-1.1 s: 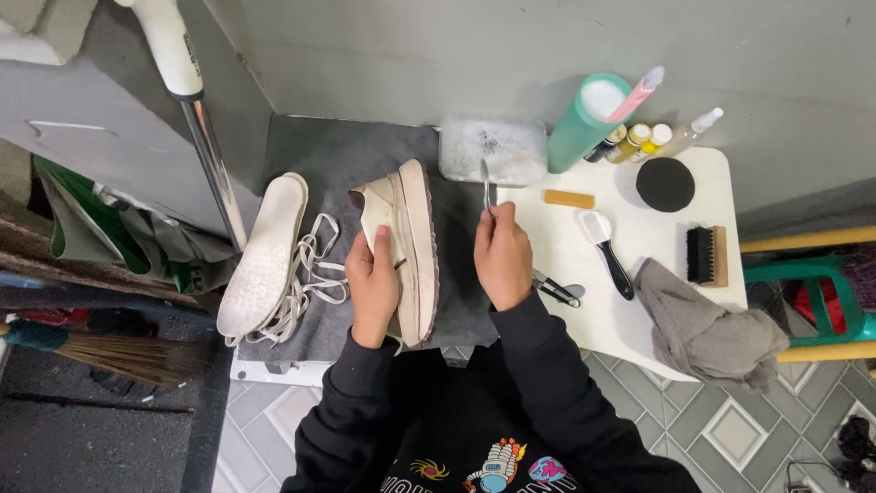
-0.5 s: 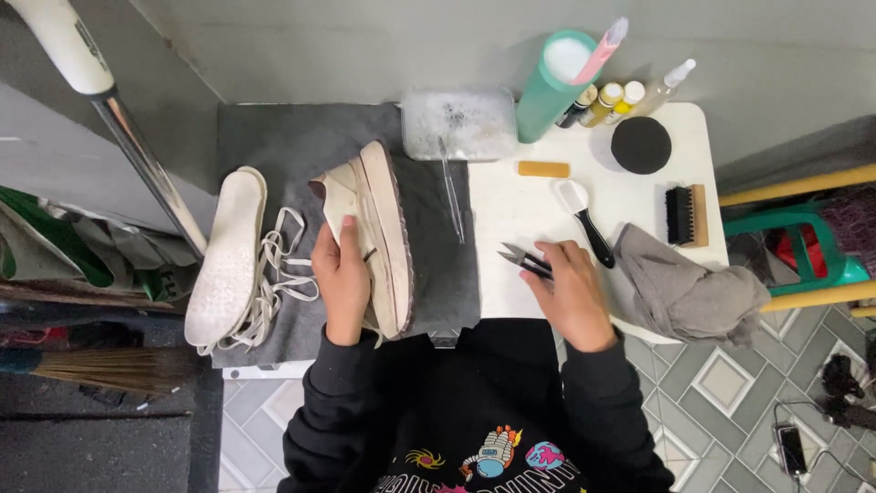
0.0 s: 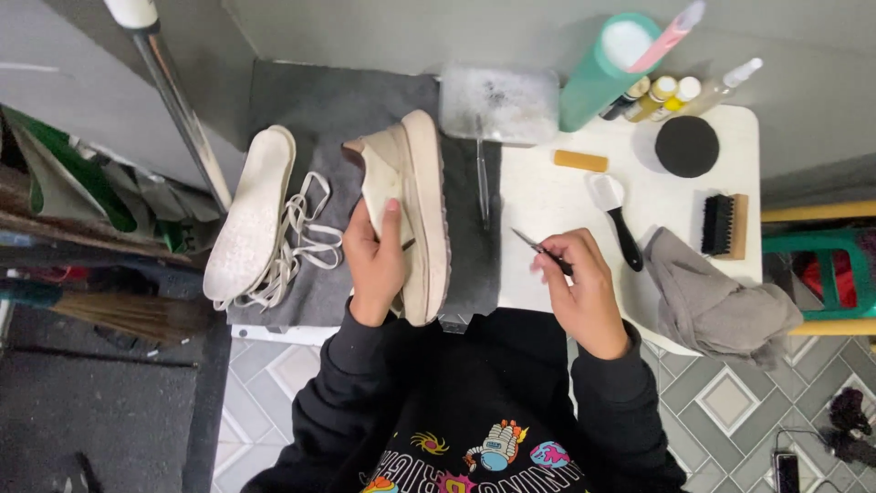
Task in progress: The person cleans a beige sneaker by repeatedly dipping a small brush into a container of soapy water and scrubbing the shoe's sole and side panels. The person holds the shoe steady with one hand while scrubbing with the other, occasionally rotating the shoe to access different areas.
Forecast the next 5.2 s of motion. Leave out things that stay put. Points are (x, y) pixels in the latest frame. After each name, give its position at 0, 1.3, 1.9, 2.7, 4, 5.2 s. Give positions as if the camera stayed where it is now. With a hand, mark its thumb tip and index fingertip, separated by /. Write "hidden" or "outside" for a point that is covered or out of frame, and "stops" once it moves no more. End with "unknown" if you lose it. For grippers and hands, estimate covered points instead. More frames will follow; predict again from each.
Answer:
beige sneaker: (407, 215) (420, 228) stops
small black thread snips: (545, 253) (472, 286) (474, 272) (468, 277) (469, 273) (464, 283)
left hand: (393, 191)/(400, 195) (410, 204)/(411, 217) stops
right hand: (545, 255)/(543, 251) (463, 285)/(467, 288) (464, 272)/(466, 278) (459, 276)/(465, 280) (463, 273)/(468, 281) (458, 285)/(466, 291)

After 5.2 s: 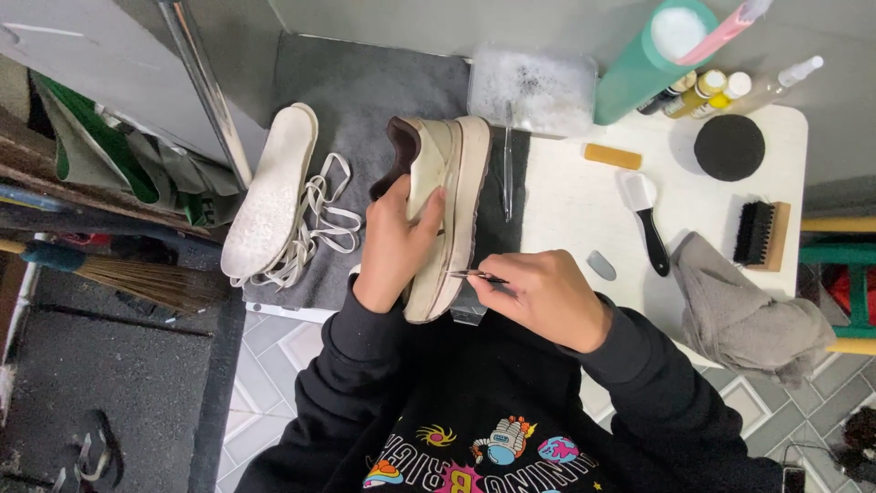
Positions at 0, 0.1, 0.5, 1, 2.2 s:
small black thread snips: (483, 277) (494, 267) (486, 269) (494, 264) (493, 253)
right hand: (476, 278)/(484, 285) (481, 265)/(485, 273) (476, 270)/(484, 278) (480, 264)/(486, 271) (480, 256)/(492, 261)

